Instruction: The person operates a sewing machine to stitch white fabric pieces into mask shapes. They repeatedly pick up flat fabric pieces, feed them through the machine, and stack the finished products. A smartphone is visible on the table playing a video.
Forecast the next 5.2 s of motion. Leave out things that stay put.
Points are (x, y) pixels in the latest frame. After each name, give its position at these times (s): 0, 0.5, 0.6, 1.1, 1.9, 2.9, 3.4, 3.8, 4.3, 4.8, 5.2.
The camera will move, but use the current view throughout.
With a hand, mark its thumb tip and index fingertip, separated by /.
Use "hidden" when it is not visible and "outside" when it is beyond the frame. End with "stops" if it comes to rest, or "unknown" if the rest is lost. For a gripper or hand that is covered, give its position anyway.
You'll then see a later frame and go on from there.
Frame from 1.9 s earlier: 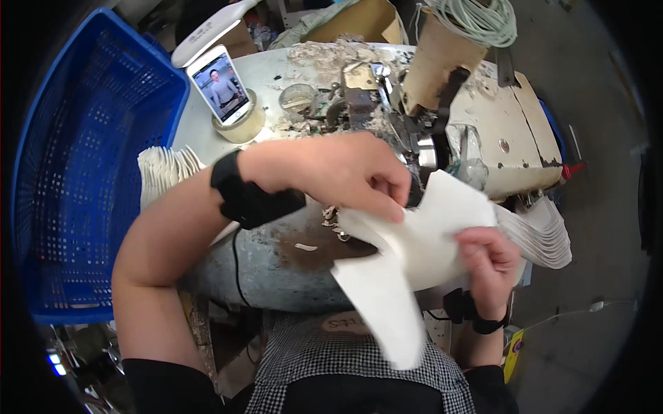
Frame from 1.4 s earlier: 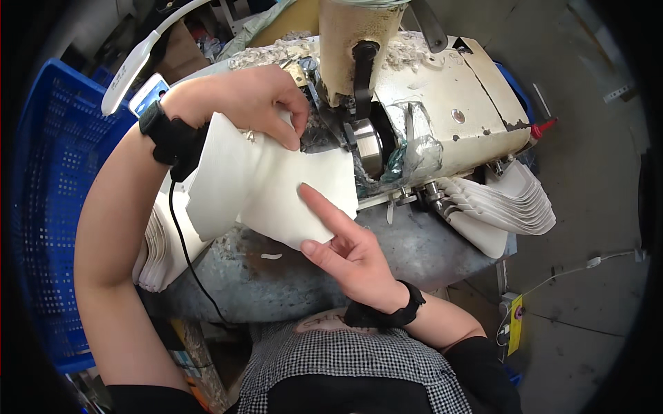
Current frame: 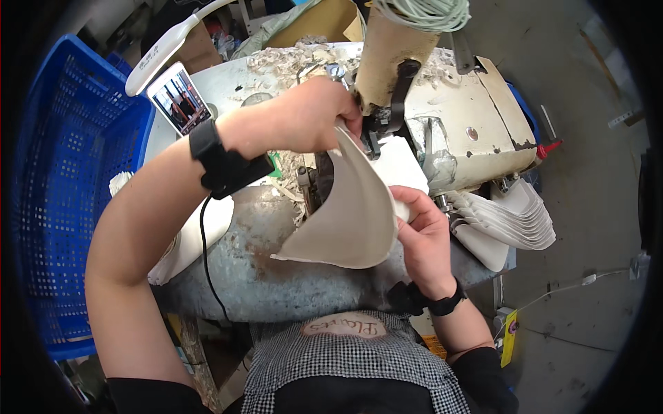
white shaped fabric piece: (365, 207) (388, 186) (391, 182) (413, 181) (391, 239) (363, 232) (393, 216) (374, 229) (331, 216) (314, 199) (319, 206)
left hand: (354, 144)/(348, 134) (348, 152)/(337, 146) (350, 153)/(337, 148) (351, 156)/(335, 164) (385, 204)/(372, 232) (374, 181)/(345, 198) (355, 206)/(345, 187) (353, 187)/(350, 176) (323, 156)/(316, 147) (316, 135)/(314, 126) (325, 142)/(318, 133)
right hand: (383, 216)/(383, 191) (417, 190)/(408, 172) (424, 183)/(412, 167) (447, 148)/(425, 136) (446, 266)/(446, 243) (401, 251)/(400, 227) (425, 249)/(427, 227) (399, 300)/(398, 260) (320, 335)/(323, 241) (290, 321)/(299, 219) (307, 327)/(318, 223)

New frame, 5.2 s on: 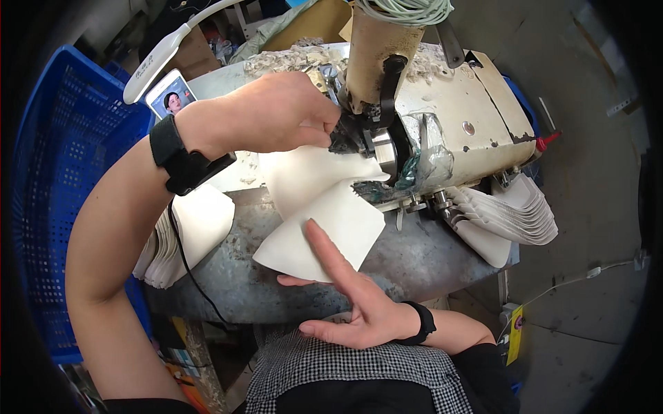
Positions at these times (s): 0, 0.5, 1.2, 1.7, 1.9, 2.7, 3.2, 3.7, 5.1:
white shaped fabric piece: (316, 205) (373, 205) (400, 169) (465, 154) (469, 209) (386, 243) (373, 238) (422, 219) (514, 238)
left hand: (321, 142)/(313, 134) (354, 145)/(346, 139) (350, 153)/(342, 164) (397, 224)/(375, 221) (388, 214)/(378, 222) (325, 190)/(305, 196) (315, 184)/(289, 192) (350, 180)/(329, 190) (526, 358)/(529, 281)
right hand: (307, 326)/(314, 222) (359, 296)/(454, 211) (445, 187)/(433, 163) (518, 201)/(524, 182) (506, 272)/(517, 255) (385, 300)/(394, 295) (363, 300)/(388, 293) (424, 260)/(447, 247) (508, 282)/(497, 257)

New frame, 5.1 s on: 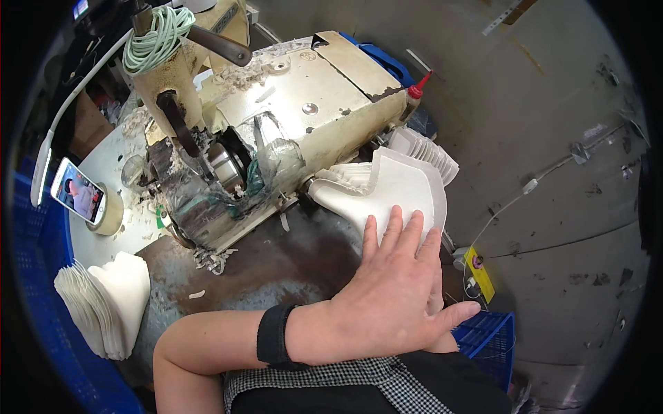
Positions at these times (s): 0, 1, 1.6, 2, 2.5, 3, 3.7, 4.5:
white shaped fabric piece: (396, 195) (257, 287) (257, 292) (242, 286) (263, 350) (272, 345) stops
left hand: (464, 311)/(429, 231) (192, 281)/(217, 276) (191, 290)/(213, 266) (174, 299)/(192, 253) (223, 306)/(235, 282) (238, 303)/(244, 286) (248, 304)/(252, 286) (244, 293)/(250, 282)
right hand: (413, 240)/(396, 218) (281, 327)/(255, 319) (282, 344)/(260, 337) (304, 352)/(290, 351) (244, 304)/(251, 298) (257, 285)/(262, 291) (263, 275)/(259, 281) (263, 273)/(259, 277)

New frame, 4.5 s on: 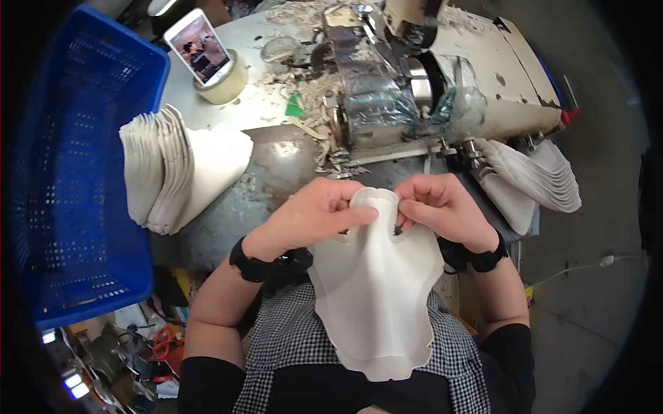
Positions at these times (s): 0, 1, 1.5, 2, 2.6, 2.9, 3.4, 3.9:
white shaped fabric piece: (375, 285) (371, 294) (370, 297) (370, 299) (370, 302) (370, 298) (431, 248) (570, 270)
left hand: (376, 218)/(380, 209) (378, 227)/(381, 224) (389, 214)/(371, 225) (381, 218)/(372, 227) (377, 212)/(373, 219) (376, 207)/(374, 214) (418, 161)/(406, 170) (478, 166)/(472, 178)
right hand: (404, 206)/(394, 208) (394, 219)/(391, 220) (395, 227)/(394, 227) (392, 226)/(387, 228) (391, 221)/(383, 224) (393, 215)/(384, 220) (426, 340)/(416, 319) (564, 274)/(566, 266)

